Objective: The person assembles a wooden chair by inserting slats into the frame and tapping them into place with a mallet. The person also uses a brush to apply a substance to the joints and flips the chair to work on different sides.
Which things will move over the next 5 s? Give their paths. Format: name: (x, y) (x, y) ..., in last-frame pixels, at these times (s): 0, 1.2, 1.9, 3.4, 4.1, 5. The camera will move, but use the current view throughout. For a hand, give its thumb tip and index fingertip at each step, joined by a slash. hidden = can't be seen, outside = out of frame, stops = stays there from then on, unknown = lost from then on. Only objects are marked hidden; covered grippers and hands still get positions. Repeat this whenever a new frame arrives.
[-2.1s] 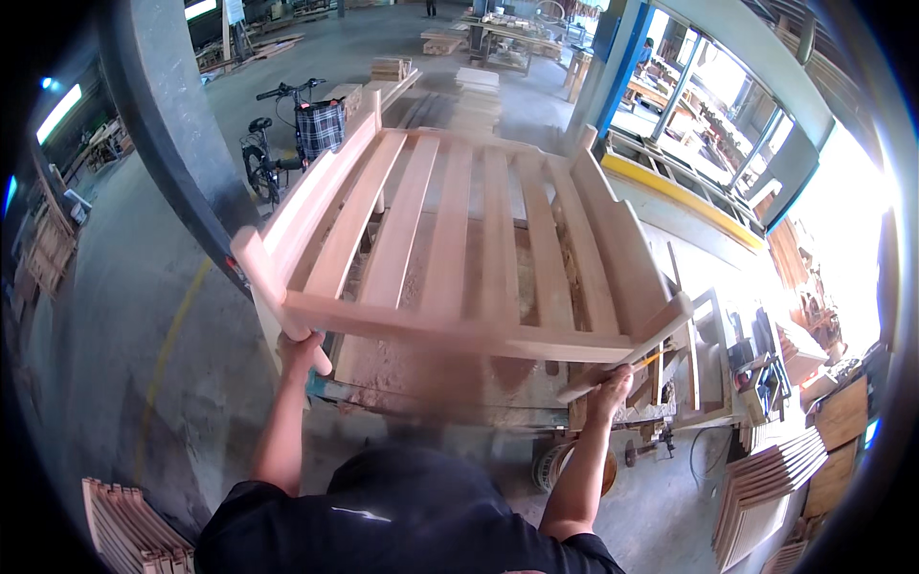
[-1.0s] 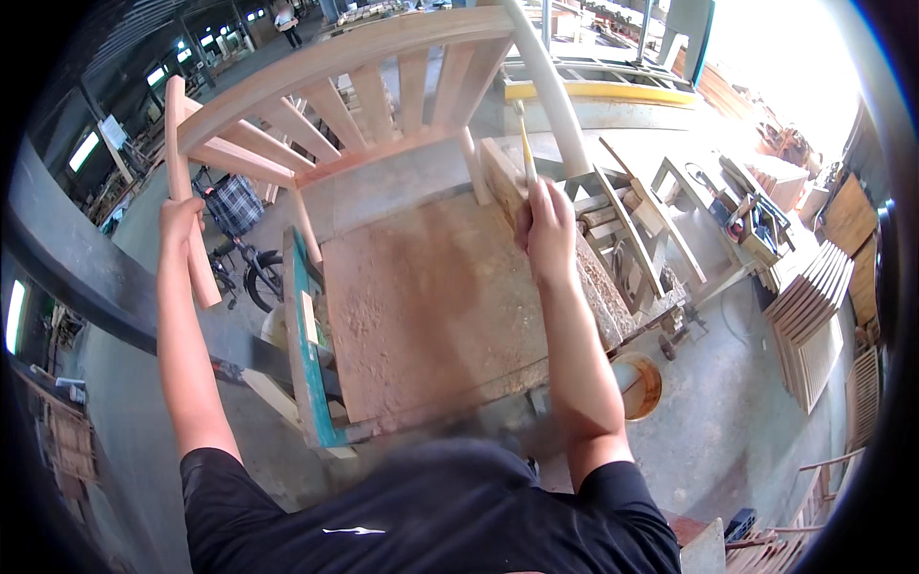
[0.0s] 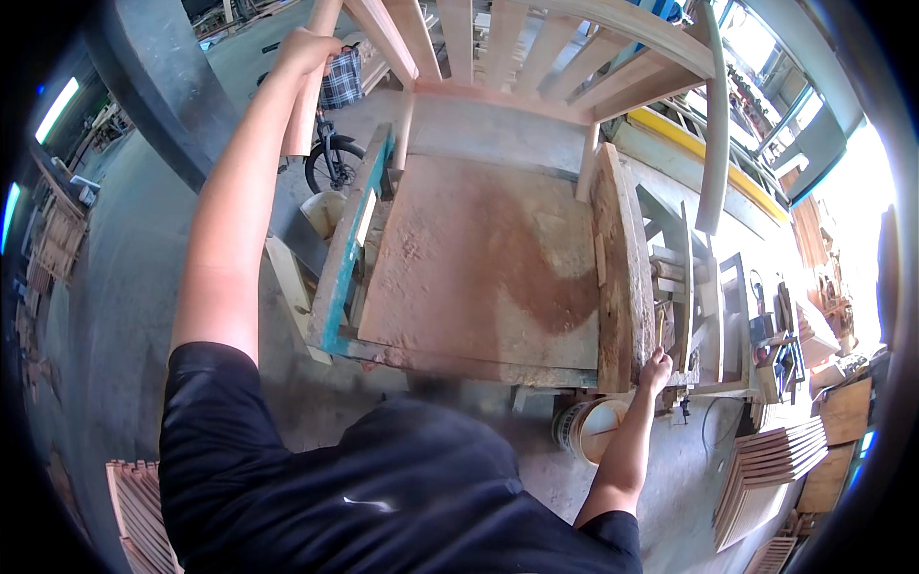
assembled slatted wooden chair frame with legs: (503, 43) (469, 31) (464, 27) (508, 146) (484, 248) (514, 255)
thin yellow-handled brush: (661, 330) (429, 132) (419, 118) (600, 433) stops
left hand: (339, 45)/(328, 54) (321, 49)/(308, 37) (320, 48)/(306, 37) (302, 248)/(294, 241) (339, 375)/(331, 366) (461, 206)/(437, 171)
right hand: (661, 344)/(657, 353) (432, 126)/(431, 133) (427, 118)/(426, 126) (719, 319)/(703, 302) (677, 352)/(686, 348) (695, 394)/(690, 389)

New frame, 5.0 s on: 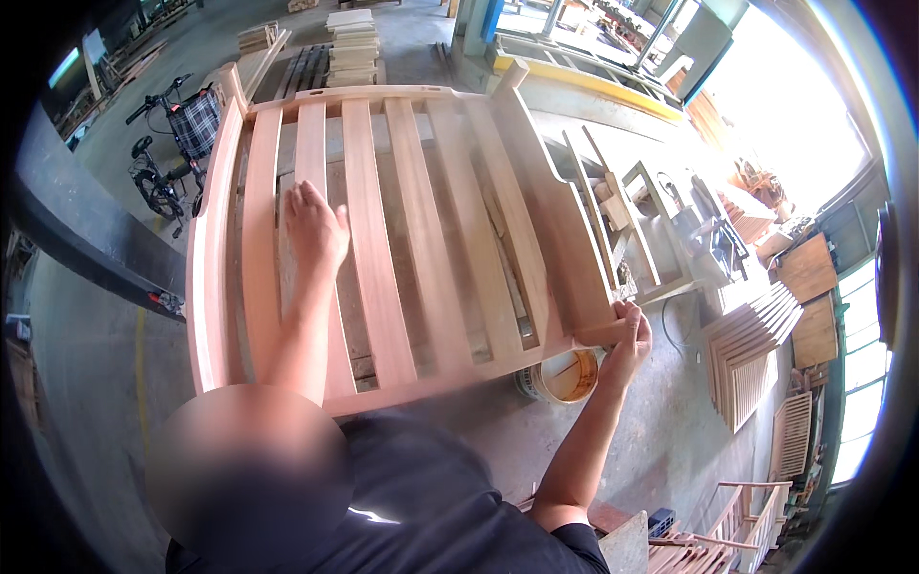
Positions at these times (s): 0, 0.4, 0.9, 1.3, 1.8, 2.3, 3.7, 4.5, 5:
assembled slatted wooden chair frame with legs: (395, 237) (378, 229) (379, 232) (434, 333) (702, 376) (774, 380) (780, 452) (738, 490) (721, 494)
left hand: (336, 208)/(302, 182) (336, 222)/(293, 200) (341, 220)/(310, 210) (340, 322)/(307, 300) (486, 365)/(450, 294) (745, 309)/(730, 268) (784, 419)/(778, 415) (740, 469)/(737, 464) (723, 474)/(719, 469)
right hand: (633, 309)/(627, 305) (556, 293)/(568, 275) (526, 275)/(535, 298) (554, 380)/(550, 391) (637, 428)/(619, 427) (693, 444)/(681, 440) (734, 491)/(726, 490) (708, 515)/(700, 511) (693, 507)/(688, 507)

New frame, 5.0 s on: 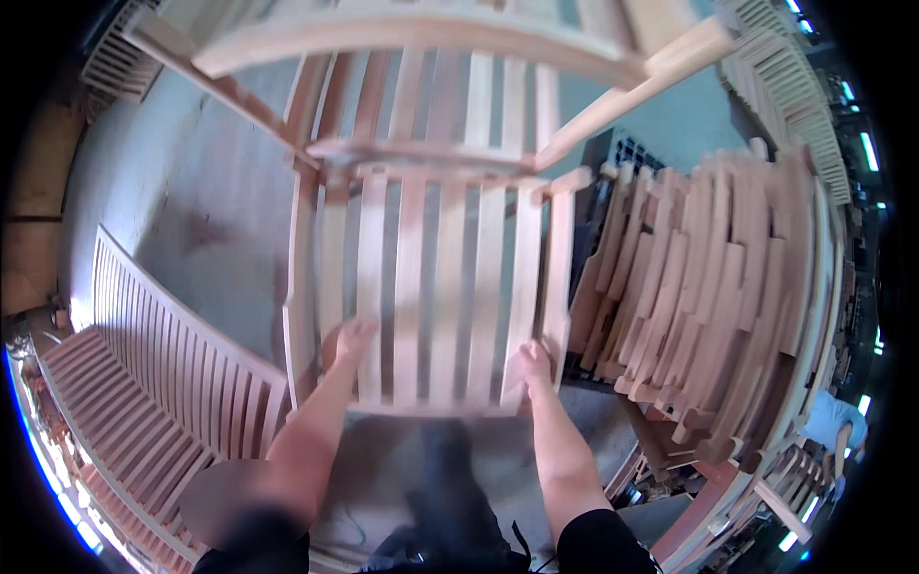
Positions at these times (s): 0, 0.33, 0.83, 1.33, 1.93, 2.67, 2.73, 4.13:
assembled slatted wooden chair frame with legs: (431, 287) (431, 321) stops
left hand: (379, 324)/(371, 322) (392, 453)/(391, 447) (360, 537)/(354, 535) (454, 549)/(446, 543) outside outside outside (694, 550)/(690, 549)
right hand: (522, 349)/(523, 348) (482, 431)/(483, 424) (493, 553)/(491, 553) outside outside outside outside (711, 540)/(709, 538)

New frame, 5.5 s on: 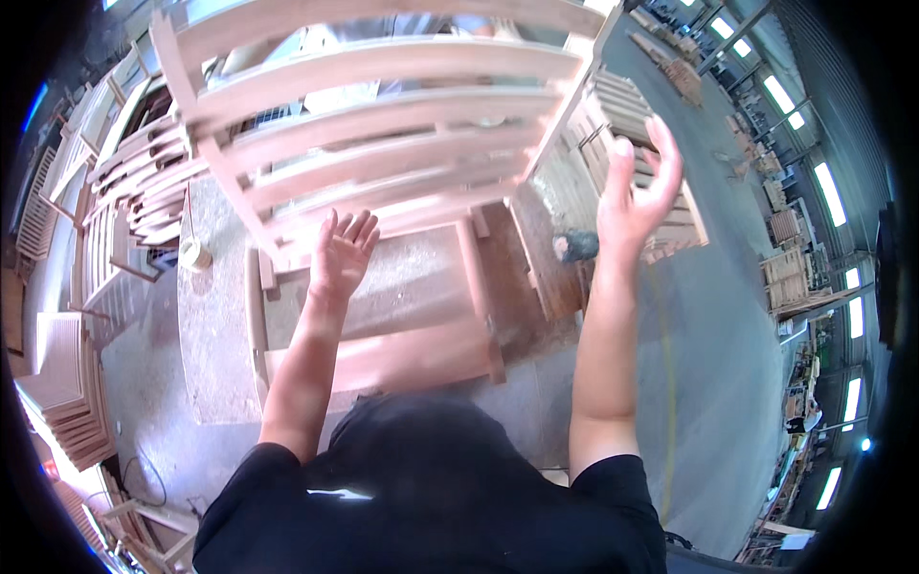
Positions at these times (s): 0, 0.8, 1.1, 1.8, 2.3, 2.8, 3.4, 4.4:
slatted wooden panel: (388, 129) (385, 191) (379, 156) (369, 175) (317, 234) (332, 246) (329, 253) (332, 273)
left hand: (330, 215)/(355, 216) (397, 222)/(401, 216) (377, 206)/(386, 201) (377, 316)/(126, 455) (302, 381)/(296, 369) (330, 362)/(337, 348) (333, 364)/(334, 345) (335, 354)/(338, 346)
right hand: (621, 142)/(655, 123) (427, 144)/(407, 96) (463, 94)/(475, 28) (532, 285)/(544, 260) (387, 332)/(390, 329) (375, 329)/(369, 324) (375, 329)/(376, 323) (384, 331)/(385, 326)

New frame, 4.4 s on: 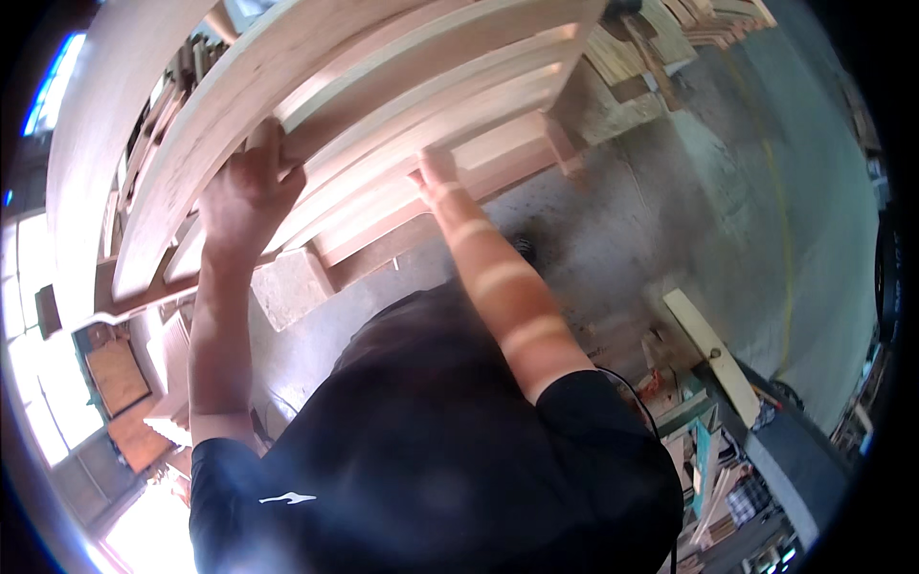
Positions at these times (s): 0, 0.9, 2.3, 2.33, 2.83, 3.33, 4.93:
slatted wooden panel: (345, 115) (351, 99) (372, 126) (372, 129) (400, 89) (366, 57) (410, 45)
rubber mallet with wooden handle: (629, 22) (629, 22) (613, 15) (613, 12) (594, 29) (534, 35) hidden
left hand: (288, 154)/(280, 140) (286, 161)/(276, 138) (401, 154)/(366, 134) (398, 158)/(364, 137) (446, 106)/(429, 96) (474, 80)/(401, 63) (486, 17)/(428, 11)
right hand: (416, 146)/(417, 142) (411, 147)/(414, 142) (606, 40)/(607, 41) (605, 37)/(608, 40) (598, 59)/(603, 62) (556, 59)/(558, 61) unknown

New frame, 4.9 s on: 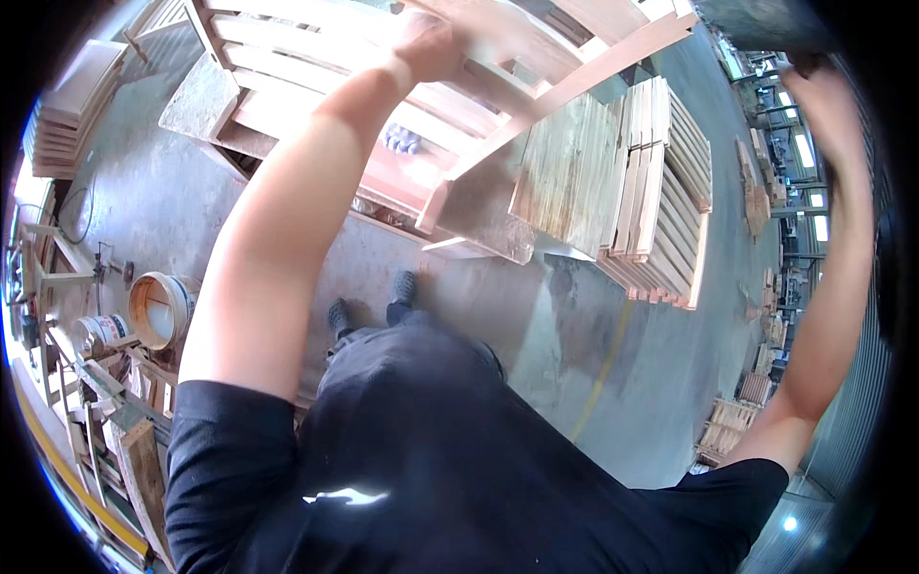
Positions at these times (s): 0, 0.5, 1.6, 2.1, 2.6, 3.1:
slatted wooden panel: (431, 50) (437, 68) (363, 29) outside outside outside
rubber mallet with wooden handle: (783, 29) (829, 142) (767, 91) (520, 173) outside hidden
right hand: (785, 69)/(792, 65) (798, 58)/(800, 66) (770, 114)/(778, 118) (454, 187)/(464, 193) (260, 27)/outside unknown

